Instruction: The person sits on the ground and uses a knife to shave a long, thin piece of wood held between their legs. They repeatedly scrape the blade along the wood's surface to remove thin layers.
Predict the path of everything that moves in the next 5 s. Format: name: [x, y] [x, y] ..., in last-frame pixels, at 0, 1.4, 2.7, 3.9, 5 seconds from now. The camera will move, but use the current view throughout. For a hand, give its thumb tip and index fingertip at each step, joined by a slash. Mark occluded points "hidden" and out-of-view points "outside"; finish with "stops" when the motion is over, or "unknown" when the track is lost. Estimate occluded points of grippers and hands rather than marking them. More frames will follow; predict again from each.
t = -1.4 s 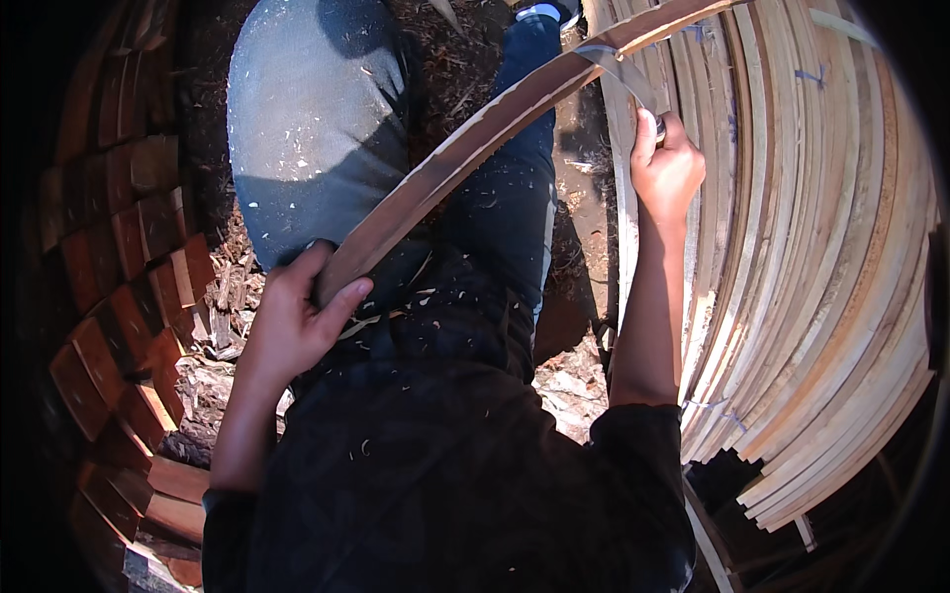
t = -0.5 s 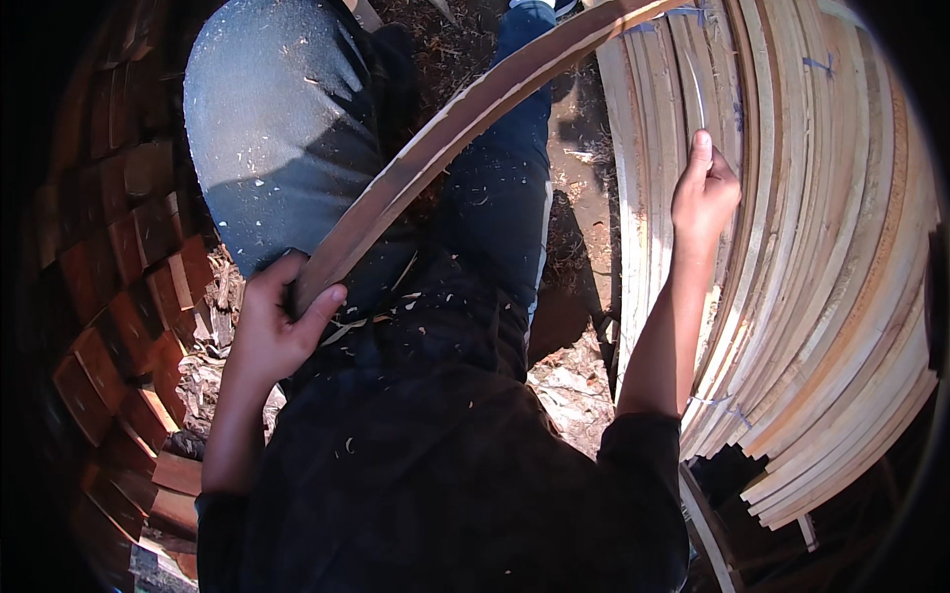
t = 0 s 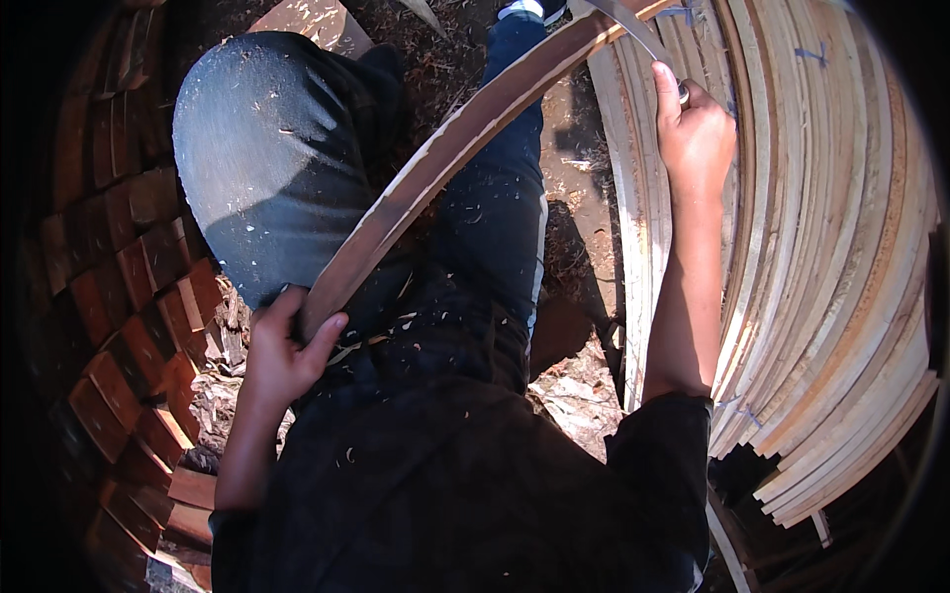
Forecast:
long thin wooden strip: [531, 74] [547, 78] [561, 8] [530, 6] [512, 11]
curved-blade knife: [647, 42] [577, 81] [548, 98] [474, 79] [574, 23]
left hand: [342, 315]/[308, 319] [354, 306]/[318, 316] [290, 328]/[267, 329] [288, 307]/[261, 312] [286, 296]/[261, 309]
right hand: [649, 68]/[676, 103] [593, 99]/[635, 128] [556, 133]/[573, 162] [508, 97]/[549, 98] [584, 53]/[609, 76]

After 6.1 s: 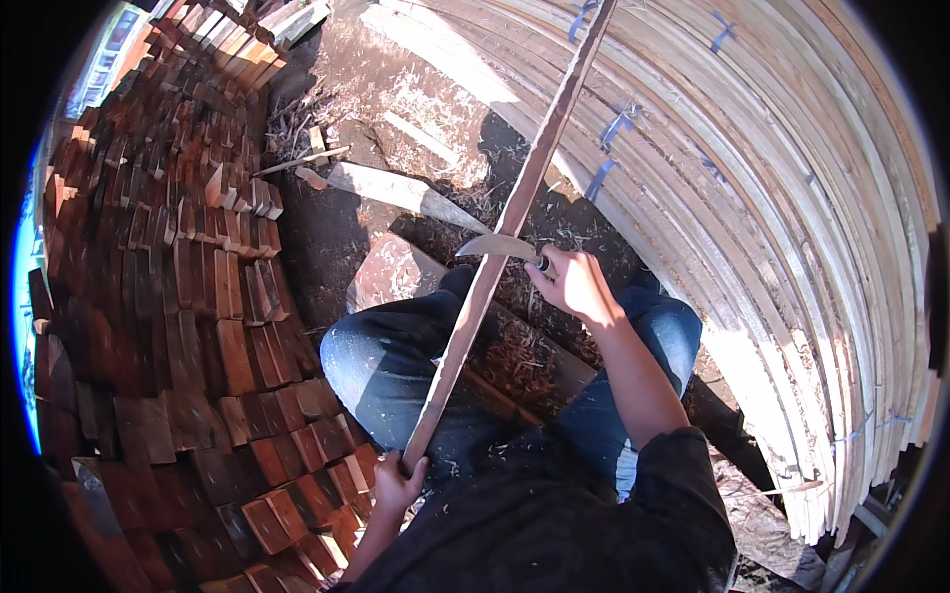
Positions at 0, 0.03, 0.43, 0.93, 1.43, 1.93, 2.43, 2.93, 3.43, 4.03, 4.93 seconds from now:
long thin wooden strip: [511, 222] [512, 222] [522, 226] [532, 219] [530, 226] [530, 222] [518, 224] [521, 216] [516, 213] [513, 220] [521, 229]
curved-blade knife: [512, 248] [512, 253] [570, 211] [563, 195] [534, 243] [570, 163] [529, 227] [554, 208] [602, 151] [589, 148] [532, 214]
right hand: [534, 270]/[548, 265] [534, 273]/[546, 267] [574, 235]/[587, 231] [583, 217]/[605, 226] [551, 242]/[578, 237] [578, 196]/[599, 201] [545, 233]/[570, 223] [570, 220]/[593, 218] [609, 166]/[623, 182] [604, 169]/[622, 180] [551, 227]/[573, 225]

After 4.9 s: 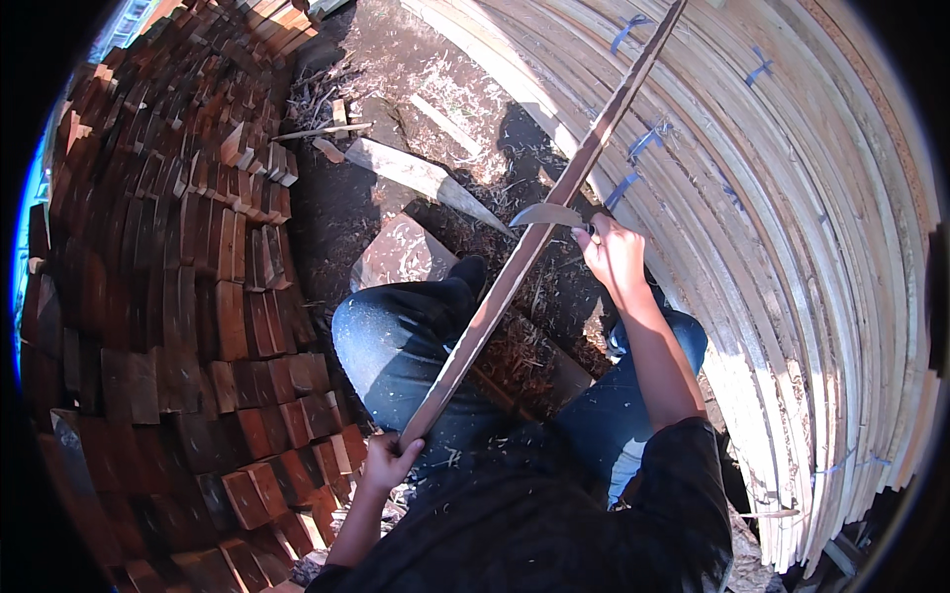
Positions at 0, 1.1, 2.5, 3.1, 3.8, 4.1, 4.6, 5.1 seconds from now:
long thin wooden strip: [540, 228] [528, 220] [522, 233] [552, 222] [559, 220] [558, 223] [564, 230] [565, 236]
curved-blade knife: [558, 215] [538, 240] [552, 230] [691, 185] [586, 221] [637, 176] [601, 206] [598, 209]
right hand: [575, 230]/[596, 231] [561, 254]/[586, 254] [569, 243]/[594, 252] [688, 193]/[673, 219] [596, 243]/[606, 237] [643, 208]/[628, 209] [620, 236]/[607, 241] [613, 231]/[601, 239]

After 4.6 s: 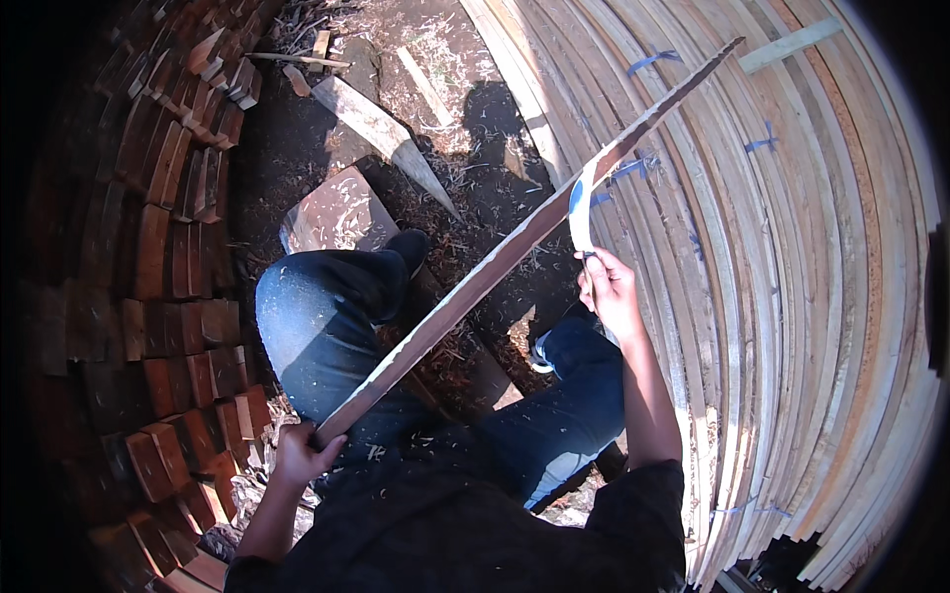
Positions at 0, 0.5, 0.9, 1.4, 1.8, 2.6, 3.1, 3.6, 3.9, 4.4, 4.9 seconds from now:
curved-blade knife: [580, 222] [577, 224] [582, 229] [570, 232] [647, 204] [633, 205] [564, 234] [603, 206] [609, 206] [556, 237] [645, 191]
right hand: [592, 258]/[575, 259] [587, 251]/[570, 255] [595, 258]/[584, 264] [559, 274]/[572, 271] [594, 240]/[600, 243] [590, 245]/[594, 245] [554, 269]/[560, 266] [599, 244]/[601, 234] [583, 240]/[586, 237] [572, 255]/[580, 253] [602, 220]/[604, 218]

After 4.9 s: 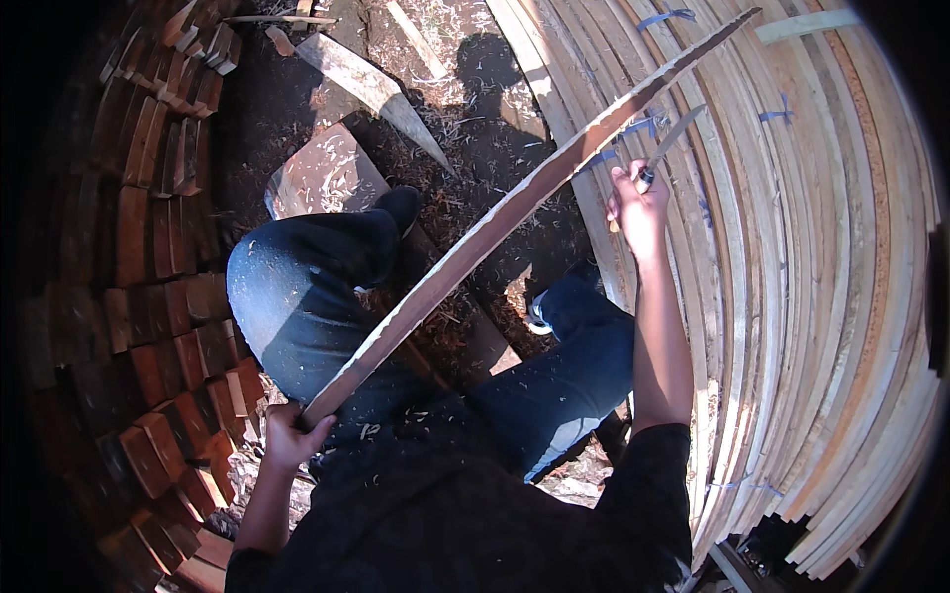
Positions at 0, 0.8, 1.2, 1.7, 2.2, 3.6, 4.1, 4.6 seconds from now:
long thin wooden strip: [524, 199] [527, 198] [525, 200] [519, 203] [520, 205] [461, 264] [458, 232] [451, 242]
curved-blade knife: [661, 151] [611, 161] [587, 170] [669, 155] [617, 151] [531, 286] [488, 252] [482, 256]
left hand: [332, 419]/[303, 429] [330, 420]/[302, 429] [334, 418]/[307, 428] [329, 416]/[301, 428] [333, 419]/[304, 429] [333, 431]/[316, 418] [322, 406]/[299, 409] [320, 409]/[293, 418]
right hand: [612, 179]/[614, 177] [605, 194]/[607, 191] [598, 198]/[602, 194] [607, 192]/[610, 181] [600, 182]/[602, 178] [497, 330]/[502, 309] [484, 312]/[496, 302] [471, 308]/[478, 297]

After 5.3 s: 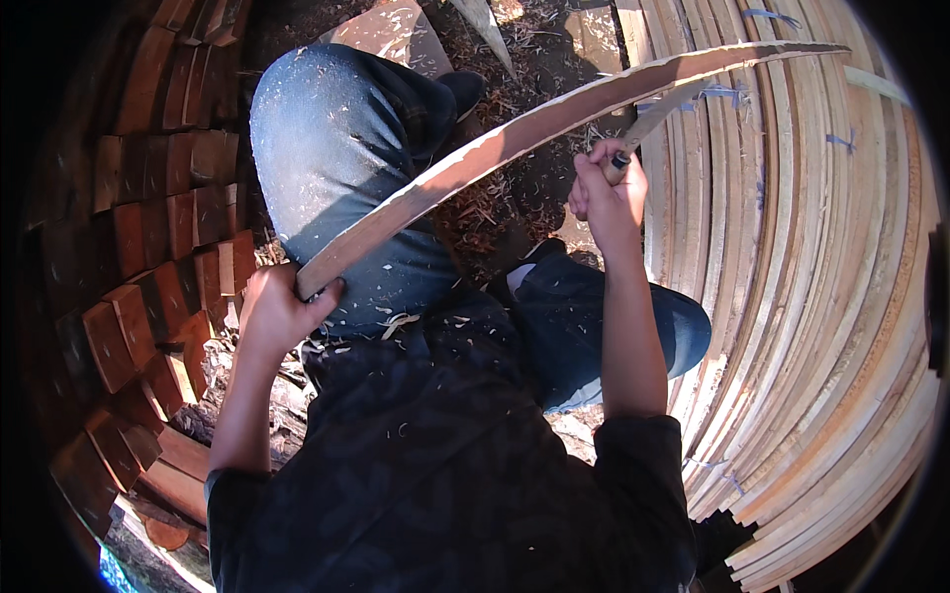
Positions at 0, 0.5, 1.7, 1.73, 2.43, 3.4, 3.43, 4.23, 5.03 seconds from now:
long thin wooden strip: [542, 123] [542, 129] [527, 141] [525, 140] [532, 142] [527, 141] [528, 142] [549, 136] [549, 136]
curved-blade knife: [638, 132] [595, 143] [584, 152] [587, 147] [599, 149] [619, 146] [666, 153] [592, 151] [567, 140]
left hand: [337, 287]/[299, 296] [341, 287]/[301, 295] [339, 287]/[303, 295] [339, 286]/[302, 295] [341, 284]/[306, 293] [338, 285]/[304, 294] [339, 285]/[305, 293] [311, 371]/[239, 296] unknown
right hand: [580, 161]/[589, 164] [580, 181]/[588, 178] [562, 192]/[566, 182] [573, 185]/[579, 180] [572, 183]/[579, 183] [580, 186]/[592, 181] [579, 188]/[591, 182] [557, 193]/[566, 178] [535, 192]/[542, 183]

